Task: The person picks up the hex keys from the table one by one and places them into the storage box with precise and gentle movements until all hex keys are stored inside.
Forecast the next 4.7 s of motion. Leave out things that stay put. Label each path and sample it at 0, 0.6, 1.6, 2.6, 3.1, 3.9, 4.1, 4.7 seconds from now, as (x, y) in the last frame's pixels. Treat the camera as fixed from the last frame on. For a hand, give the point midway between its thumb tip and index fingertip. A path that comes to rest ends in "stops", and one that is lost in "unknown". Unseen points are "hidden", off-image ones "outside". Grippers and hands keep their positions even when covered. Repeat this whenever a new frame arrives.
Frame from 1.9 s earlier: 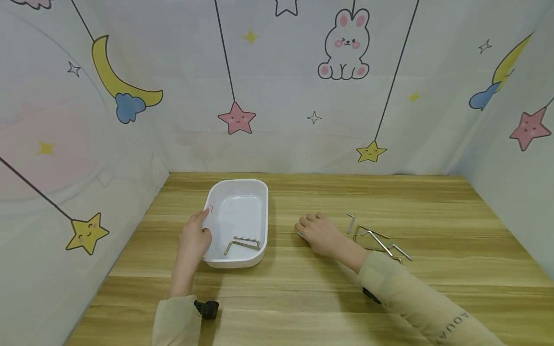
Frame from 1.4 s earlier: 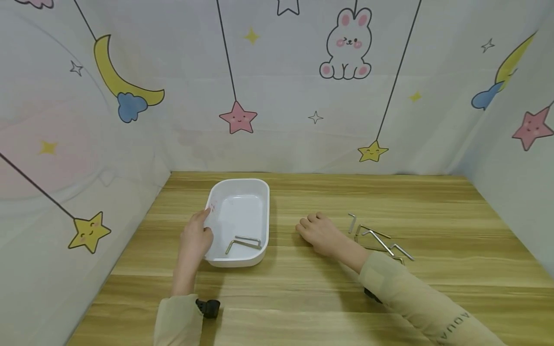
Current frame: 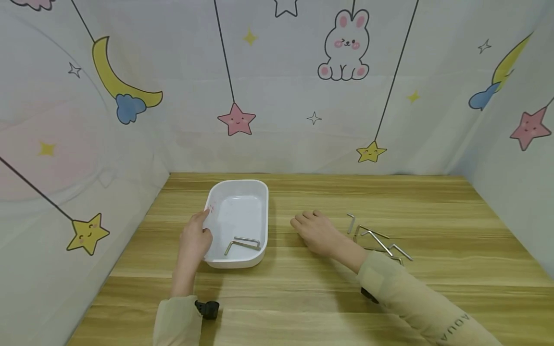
silver hex key: hidden (290, 227) (275, 220) (252, 223) (245, 226) (235, 230) (234, 232) (239, 237)
right hand: (294, 226) (289, 224) (279, 220) (258, 222) (251, 225) (239, 229) (236, 229) (236, 233)

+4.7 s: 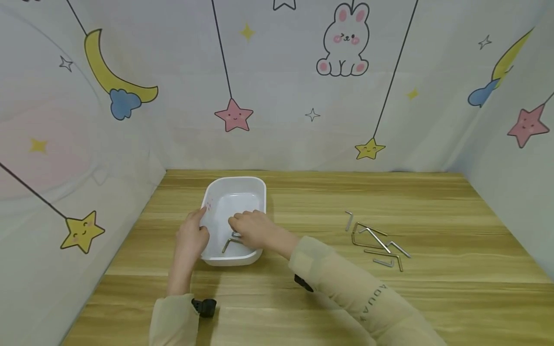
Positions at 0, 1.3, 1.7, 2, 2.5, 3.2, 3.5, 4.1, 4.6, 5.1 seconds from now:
right hand: (234, 231) (238, 225) (240, 225) (245, 225) (255, 226) (274, 229) (286, 236) (306, 244) (325, 252) (345, 254)

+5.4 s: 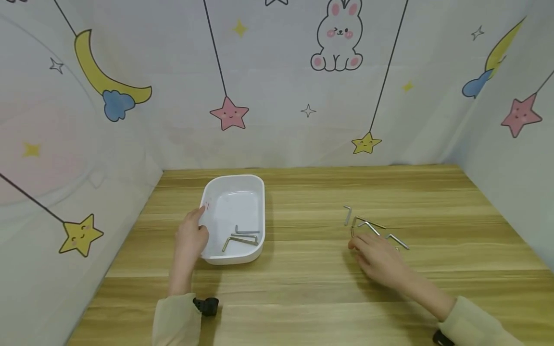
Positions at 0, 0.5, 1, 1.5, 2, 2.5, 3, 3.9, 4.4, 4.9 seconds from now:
short silver hex key: (383, 256) (383, 256) (383, 256) (383, 256) (383, 256) (383, 256) (377, 254) (371, 250) (365, 247) (357, 241)
right hand: (348, 249) (355, 249) (362, 251) (368, 252) (370, 253) (370, 253) (371, 253) (365, 248) (360, 245) (353, 239)

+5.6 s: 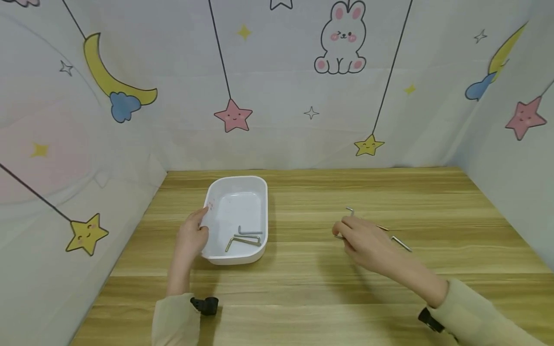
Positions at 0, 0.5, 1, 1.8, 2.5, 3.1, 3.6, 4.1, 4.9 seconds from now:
short silver hex key: (339, 236) (316, 230) (290, 219) (250, 221) (237, 236) (235, 240) (236, 242) stops
right hand: (335, 236) (310, 230) (285, 219) (249, 219) (235, 234) (232, 240) (233, 242) (232, 239) (239, 232)

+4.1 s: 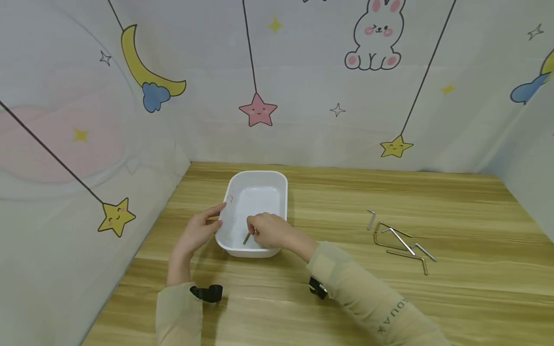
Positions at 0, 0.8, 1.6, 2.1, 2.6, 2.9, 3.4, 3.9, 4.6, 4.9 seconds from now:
right hand: (251, 233) (258, 227) (293, 230) (314, 229) (330, 234) (336, 236) (359, 242) (379, 243) (387, 250) (388, 250)

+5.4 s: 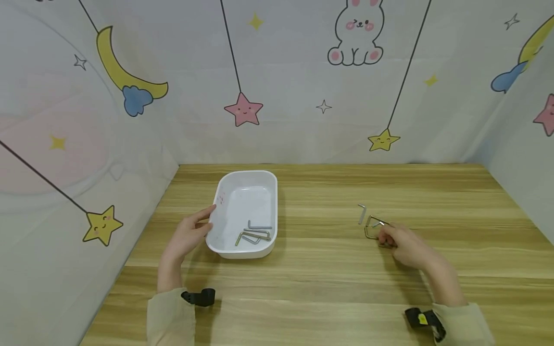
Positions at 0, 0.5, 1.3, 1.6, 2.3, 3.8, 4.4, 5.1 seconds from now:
long gold hex key: (387, 246) (388, 246) (389, 244) (387, 242) (389, 244) (336, 222) (312, 210) (280, 207)
right hand: (382, 244) (382, 243) (375, 236) (375, 231) (370, 223) (317, 204) (295, 191) (271, 191)

